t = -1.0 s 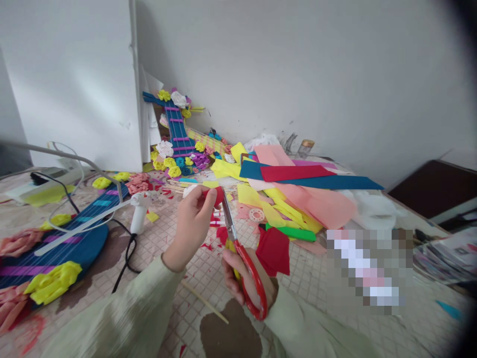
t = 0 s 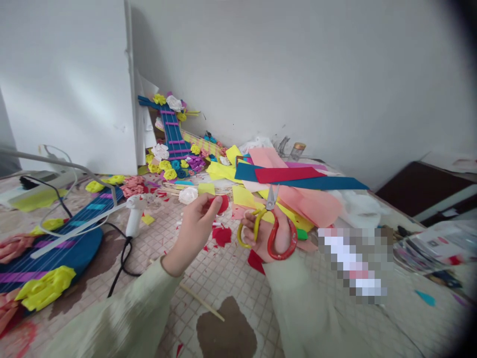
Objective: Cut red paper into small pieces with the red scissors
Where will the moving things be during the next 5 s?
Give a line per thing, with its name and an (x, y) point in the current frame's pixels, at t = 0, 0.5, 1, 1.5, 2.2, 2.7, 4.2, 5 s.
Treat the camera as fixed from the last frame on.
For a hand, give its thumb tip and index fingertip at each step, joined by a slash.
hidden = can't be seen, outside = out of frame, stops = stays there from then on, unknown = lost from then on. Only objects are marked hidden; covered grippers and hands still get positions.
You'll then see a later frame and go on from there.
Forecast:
red and yellow handled scissors: (268, 214) (273, 217) (275, 217) (273, 217) (239, 236) (235, 238) stops
small rounded red paper piece: (223, 204) (244, 227) (241, 226) (242, 225) (223, 200) (220, 200) stops
left hand: (223, 199)/(221, 212) (249, 219)/(242, 240) (245, 218)/(240, 228) (246, 225)/(242, 233) (225, 201)/(224, 205) (221, 199)/(221, 204) (221, 200)/(221, 206) (218, 198)/(216, 203)
right hand: (270, 206)/(249, 216) (245, 225)/(247, 215) (247, 224)/(250, 217) (248, 223)/(250, 216) (227, 245)/(223, 247) (223, 249)/(219, 250) (224, 244)/(226, 261) (223, 243)/(225, 261)

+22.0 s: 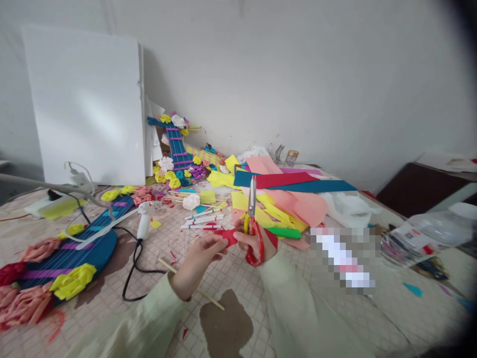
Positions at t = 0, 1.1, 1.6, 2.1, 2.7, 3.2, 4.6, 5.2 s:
red and yellow handled scissors: (251, 220) (273, 211) (279, 213) (268, 214) (266, 214) (260, 217) (235, 233) (234, 235)
small square red paper piece: (210, 226) (210, 226) (210, 226) (210, 226) (215, 216) (235, 227) (220, 206) (220, 207)
left hand: (229, 240)/(227, 247) (211, 219)/(211, 218) (202, 286)/(206, 286) (211, 223)/(210, 222) (218, 216)/(217, 208) (234, 225)/(230, 221) (222, 204)/(222, 211) (221, 204)/(220, 212)
right hand: (234, 235)/(237, 227) (259, 214)/(259, 215) (263, 211)/(266, 217) (253, 216)/(257, 223) (251, 216)/(252, 219) (240, 227)/(243, 219) (221, 248)/(223, 245) (218, 246)/(218, 250)

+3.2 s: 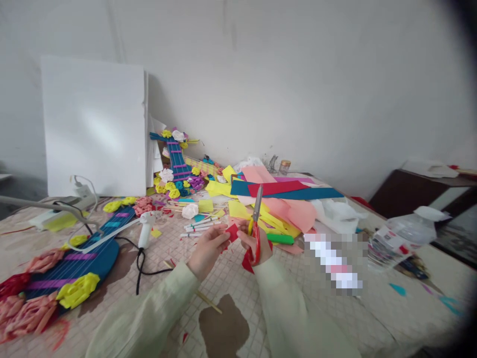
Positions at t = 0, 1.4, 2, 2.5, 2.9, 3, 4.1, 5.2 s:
red and yellow handled scissors: (254, 224) (232, 239) (231, 241) stops
small square red paper piece: (232, 233) (218, 214) (218, 214) (218, 215) (217, 215) (217, 215) (216, 214) (214, 212)
left hand: (230, 232)/(227, 228) (219, 212)/(219, 218) (219, 212)/(218, 219) (220, 212)/(219, 220) (218, 212)/(220, 220) (218, 213)/(220, 220) (216, 210)/(216, 219) (213, 208)/(214, 218)
right hand: (236, 233)/(239, 225) (219, 253)/(221, 251) (216, 252)/(216, 256) (218, 246)/(214, 245) unknown

